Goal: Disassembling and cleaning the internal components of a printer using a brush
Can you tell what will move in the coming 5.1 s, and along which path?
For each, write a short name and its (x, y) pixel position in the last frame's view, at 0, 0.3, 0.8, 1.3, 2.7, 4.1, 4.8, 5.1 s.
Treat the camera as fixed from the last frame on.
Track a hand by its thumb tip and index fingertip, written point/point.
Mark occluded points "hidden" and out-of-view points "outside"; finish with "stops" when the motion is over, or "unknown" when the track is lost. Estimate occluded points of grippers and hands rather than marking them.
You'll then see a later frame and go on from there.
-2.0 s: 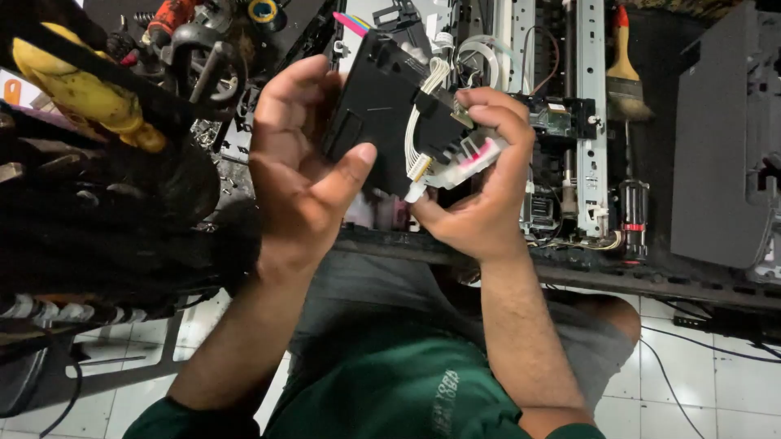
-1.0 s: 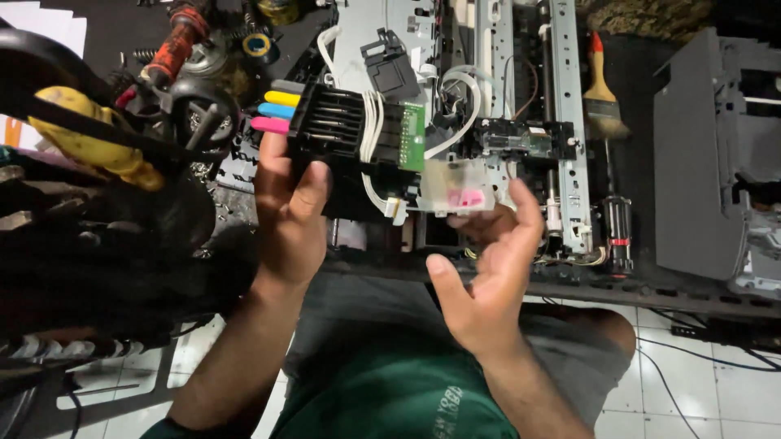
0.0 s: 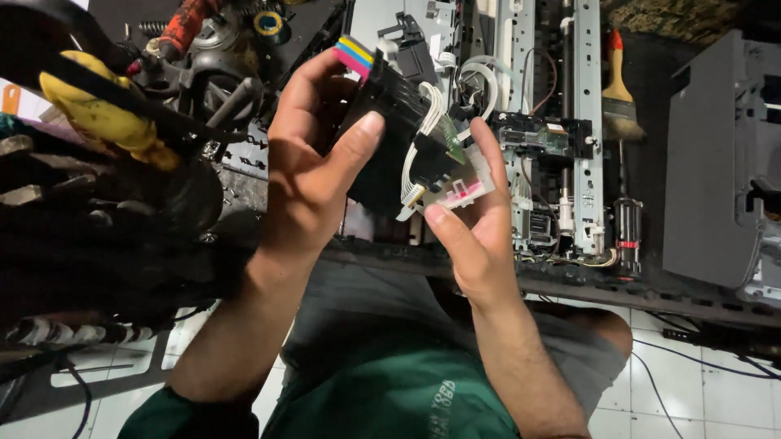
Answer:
black ink cartridge assembly with coloured tabs: (405, 137) (407, 145) (411, 148) (413, 151) (415, 152) (439, 154) (608, 183) (608, 179)
left hand: (374, 123)/(351, 54) (398, 129)/(364, 45) (421, 137)/(397, 55) (403, 133)/(390, 65) (400, 132)/(371, 51) (416, 122)/(371, 37) (398, 204)/(390, 89) (376, 179)/(379, 97)
right hand: (432, 205)/(475, 121) (423, 215)/(465, 125) (443, 204)/(479, 130) (486, 190)/(487, 120) (465, 200)/(468, 130) (496, 202)/(489, 137) (562, 197)/(494, 132) (552, 193)/(497, 135)

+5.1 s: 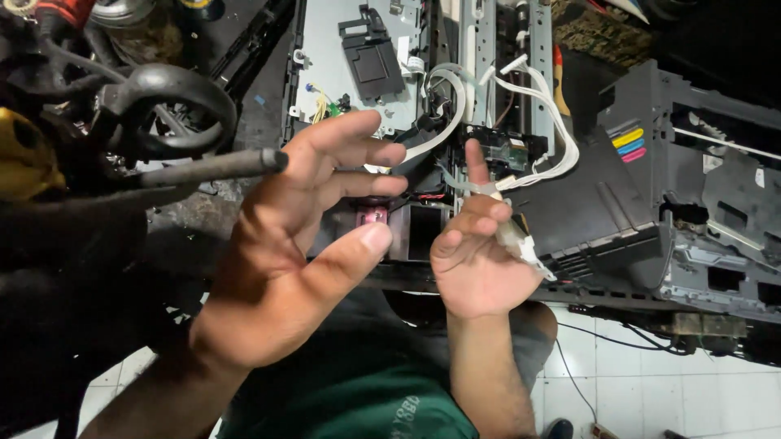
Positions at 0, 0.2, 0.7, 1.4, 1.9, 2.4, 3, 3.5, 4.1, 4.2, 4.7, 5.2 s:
black ink cartridge assembly with coloured tabs: (583, 207) (578, 208) (406, 221) (380, 213) (358, 207) (350, 207) (347, 191) (367, 186) (362, 183) (365, 187) (372, 184) (374, 180)
small white plastic clip: hidden hidden hidden hidden hidden hidden hidden (489, 230) (478, 220) (492, 229) (552, 285) (501, 279)
left hand: (386, 229)/(379, 125) (375, 220)/(367, 124) (376, 289)/(296, 169) (333, 251)/(322, 208) (321, 245)/(292, 245) (317, 251)/(294, 246) (299, 208)/(290, 196) (314, 166)/(322, 139) (308, 159)/(324, 128) (312, 160)/(325, 129) (319, 152)/(334, 129) (323, 166)/(333, 132)
right hand: (531, 218)/(474, 154) (534, 220)/(471, 153) (457, 248)/(448, 156) (447, 262)/(448, 165) (447, 273)/(480, 186) (446, 282)/(474, 194) (480, 311)/(499, 216) (488, 249)/(514, 230) (488, 240)/(487, 233) (501, 246)/(501, 245) (574, 293)/(561, 274) (515, 281)/(524, 285)

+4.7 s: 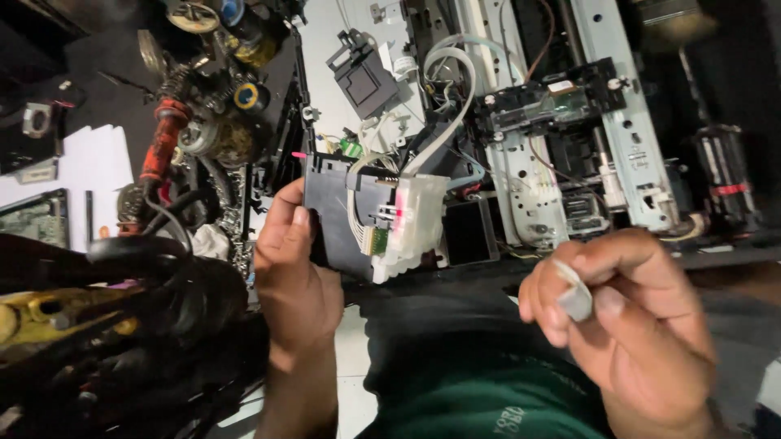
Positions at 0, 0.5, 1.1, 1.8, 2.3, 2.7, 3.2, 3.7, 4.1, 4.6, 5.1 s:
small white plastic clip: (572, 293) (505, 294) (468, 293) (480, 273) (441, 254) (431, 272) (428, 264) (406, 276) (402, 272) (394, 263) (390, 258)
left hand: (303, 211)/(319, 182) (307, 223)/(314, 186) (302, 212)/(314, 179) (302, 212)/(319, 184) (303, 214)/(318, 182) (303, 216)/(315, 183) (299, 211)/(309, 180) (301, 212)/(315, 183) (299, 211)/(314, 186) (294, 209)/(304, 179) (291, 208)/(302, 177)
right hand: (610, 299)/(582, 276) (532, 290)/(530, 298) (449, 294)/(472, 284) (481, 268)/(479, 257) (423, 263)/(455, 242) (410, 289)/(440, 260) (408, 274)/(437, 252) (398, 271)/(418, 258) (397, 272)/(417, 261) (404, 259)/(408, 255) (401, 285)/(405, 256)

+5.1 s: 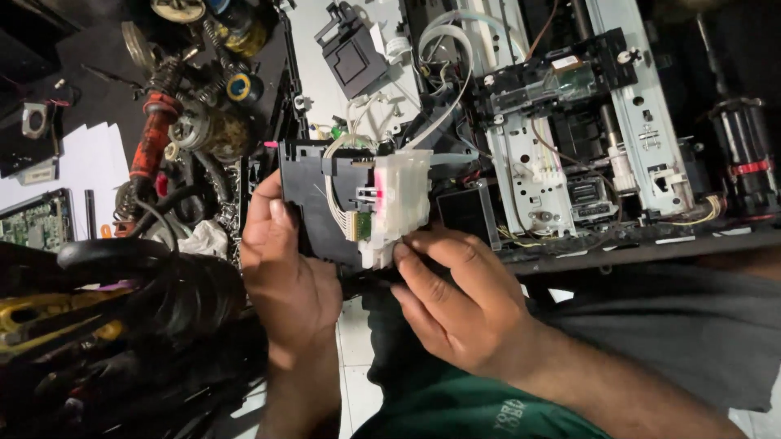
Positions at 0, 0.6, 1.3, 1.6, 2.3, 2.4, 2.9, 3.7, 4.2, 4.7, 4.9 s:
small white plastic clip: (384, 256) (386, 248) (389, 253) (387, 254) (384, 254) (385, 254) (389, 242) (389, 239) (389, 242) (393, 251) (392, 261)
right hand: (397, 283)/(400, 253) (373, 313)/(384, 251) (409, 248)/(414, 241) (404, 242)/(408, 249) (397, 265)/(401, 247) (398, 279)/(403, 249) (400, 322)/(383, 252) (428, 297)/(437, 248) (399, 302)/(407, 251) (405, 315)/(408, 256) (407, 308)/(406, 265)

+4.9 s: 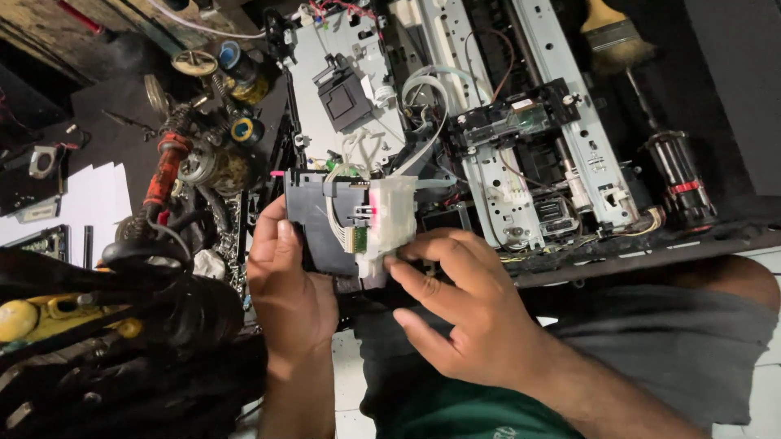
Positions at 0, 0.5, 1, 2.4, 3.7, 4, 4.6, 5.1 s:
black ink cartridge assembly with coloured tabs: (349, 224) (349, 228) (336, 215) (369, 241) (367, 251) (367, 253) (376, 250) (355, 253)
left hand: (286, 225)/(294, 199) (289, 230)/(296, 201) (286, 230)/(295, 200) (340, 287)/(340, 292) (294, 277)/(328, 254) (294, 278)/(334, 252) (318, 253)/(344, 262) (338, 277)/(340, 245)
right hand: (394, 307)/(392, 265) (388, 329)/(382, 269) (376, 368)/(380, 258) (411, 286)/(427, 237) (418, 275)/(425, 249) (414, 275)/(426, 250) (415, 271)/(420, 248) (414, 277)/(403, 246)

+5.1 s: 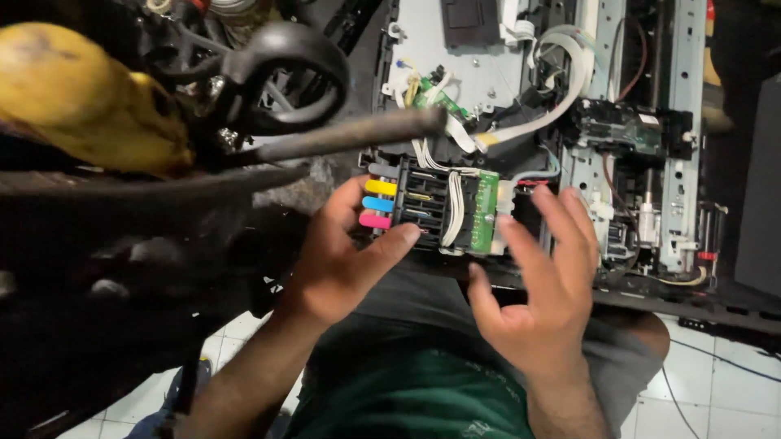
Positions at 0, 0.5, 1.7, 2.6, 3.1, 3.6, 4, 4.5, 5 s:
black ink cartridge assembly with coloured tabs: (437, 207) (435, 209) (433, 214) (430, 209) (425, 210) (422, 212) (419, 220) (425, 214) (424, 212)
left hand: (414, 228)/(411, 189) (410, 224)/(390, 179) (379, 197)/(363, 231) (372, 200)/(393, 194) (363, 224)/(392, 215) (353, 214)/(347, 246) (412, 262)/(380, 225) (421, 232)/(416, 213) (414, 229)/(411, 209)
right hand: (481, 257)/(502, 223) (513, 261)/(515, 223) (455, 262)/(467, 188) (422, 259)/(437, 182) (422, 263)/(429, 171) (425, 266)/(429, 172) (421, 260)/(419, 180) (425, 317)/(437, 216) (426, 307)/(433, 222)

